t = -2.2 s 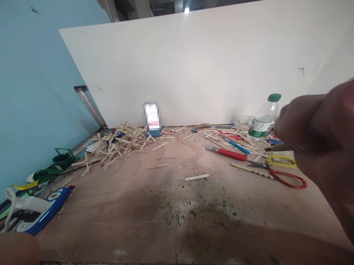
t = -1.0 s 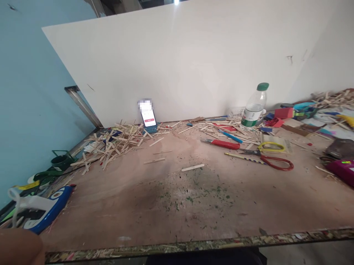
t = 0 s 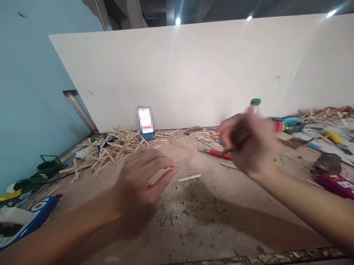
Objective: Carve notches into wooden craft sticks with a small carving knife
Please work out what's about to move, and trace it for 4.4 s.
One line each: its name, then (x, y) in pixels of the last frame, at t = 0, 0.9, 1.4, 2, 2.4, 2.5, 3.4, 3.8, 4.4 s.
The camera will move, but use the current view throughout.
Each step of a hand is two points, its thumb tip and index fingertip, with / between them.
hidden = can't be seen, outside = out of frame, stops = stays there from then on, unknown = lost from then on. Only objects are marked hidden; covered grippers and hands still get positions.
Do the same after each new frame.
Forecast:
small carving knife with olive-brown handle: (233, 146) (192, 147) (193, 147) (189, 149) (187, 151) (187, 151) (186, 154) stops
flat wooden craft stick: (189, 177) (189, 177) (191, 171) (194, 175) (198, 176) (200, 175) stops
left hand: (174, 176)/(172, 167) (181, 172)/(180, 183) (177, 161)/(179, 168) (179, 166)/(182, 170) (183, 170)/(186, 174) (184, 172)/(186, 175) (182, 172)/(186, 176) stops
right hand: (213, 123)/(206, 120) (183, 131)/(188, 154) (188, 130)/(193, 151) (185, 136)/(190, 152) (183, 137)/(189, 156) (184, 138)/(189, 156) (181, 142)/(192, 159) (181, 145)/(195, 159) (182, 140)/(194, 156)

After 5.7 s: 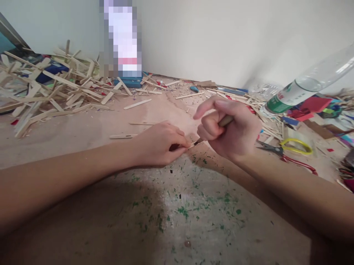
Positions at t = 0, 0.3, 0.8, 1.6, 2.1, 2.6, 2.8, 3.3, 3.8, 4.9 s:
small carving knife with olive-brown handle: (216, 129) (216, 143) (215, 124) (214, 134) (220, 118) (213, 123) (213, 124) (207, 120) (211, 138) (218, 120)
left hand: (185, 147)/(187, 154) (184, 147)/(184, 153) (182, 141)/(185, 146) (181, 141)/(180, 148) (183, 141)/(179, 149) (183, 140)/(179, 147) (182, 140)/(180, 147) (181, 140)/(180, 147) (180, 141)/(178, 147) (183, 141)/(181, 148)
right hand: (209, 98)/(199, 114) (207, 117)/(191, 120) (210, 107)/(198, 117) (211, 113)/(198, 127) (223, 92)/(215, 102) (216, 95)/(205, 110) (213, 101)/(204, 115) (205, 100)/(200, 119) (201, 112)/(201, 125) (216, 95)/(212, 113)

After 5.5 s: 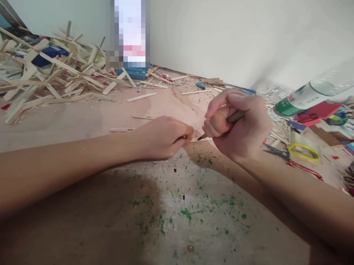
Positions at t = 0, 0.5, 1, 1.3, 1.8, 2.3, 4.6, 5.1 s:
small carving knife with olive-brown handle: (222, 124) (221, 118) (224, 117) (226, 117) (224, 120) (218, 119) (218, 110) (222, 116)
flat wooden craft stick: (197, 140) (197, 139) (197, 139) (198, 139) (197, 139) (196, 139) (199, 116) hidden
left hand: (184, 139)/(183, 147) (185, 139)/(181, 146) (186, 139)/(184, 146) (187, 139)/(184, 146) (186, 139)/(183, 147) (184, 139)/(183, 147) (205, 136)/(204, 124) unknown
right hand: (220, 96)/(215, 115) (218, 94)/(217, 115) (225, 92)/(222, 103) (230, 86)/(224, 103) (225, 90)/(217, 109) (215, 97)/(213, 117) (198, 105)/(197, 99) unknown

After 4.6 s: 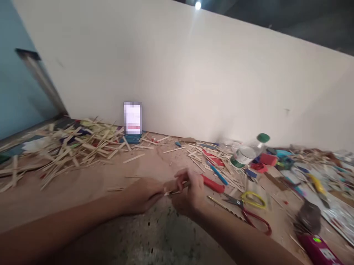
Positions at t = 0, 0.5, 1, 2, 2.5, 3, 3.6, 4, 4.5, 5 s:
small carving knife with olive-brown handle: (180, 188) (181, 194) (182, 202) (184, 199) (184, 184) (179, 190) (176, 194) stops
flat wooden craft stick: (168, 194) hidden hidden (165, 207) (162, 203) stops

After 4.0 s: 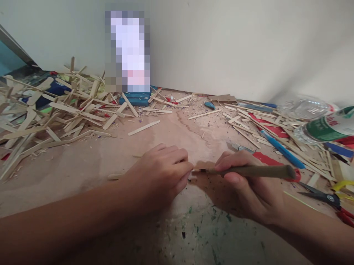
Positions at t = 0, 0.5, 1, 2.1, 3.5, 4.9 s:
small carving knife with olive-brown handle: (243, 171) (243, 172) (244, 170) (262, 174) (243, 173) (245, 182)
flat wooden craft stick: (196, 171) (196, 172) (196, 172) (197, 171) (198, 178) (199, 178)
left hand: (186, 165)/(183, 179) (186, 167)/(183, 179) (186, 166)/(183, 178) (186, 167)/(184, 178) (190, 173)/(187, 184) (187, 175)/(183, 183)
right hand: (227, 173)/(217, 174) (225, 175)/(215, 174) (228, 173)/(218, 174) (233, 173)/(219, 172) (217, 172)/(215, 178) (220, 179)/(229, 194)

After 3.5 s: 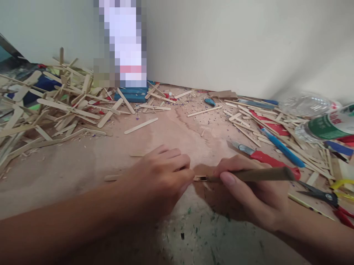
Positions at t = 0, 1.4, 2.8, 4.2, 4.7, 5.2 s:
small carving knife with olive-brown handle: (244, 175) (247, 187) hidden (232, 176) stops
left hand: (189, 173)/(186, 184) (186, 175)/(182, 182) (186, 181)/(181, 188) (185, 190)/(183, 189) (185, 185)/(179, 192) (184, 186)/(178, 195)
right hand: (217, 174)/(215, 179) (220, 183)/(229, 198) unknown

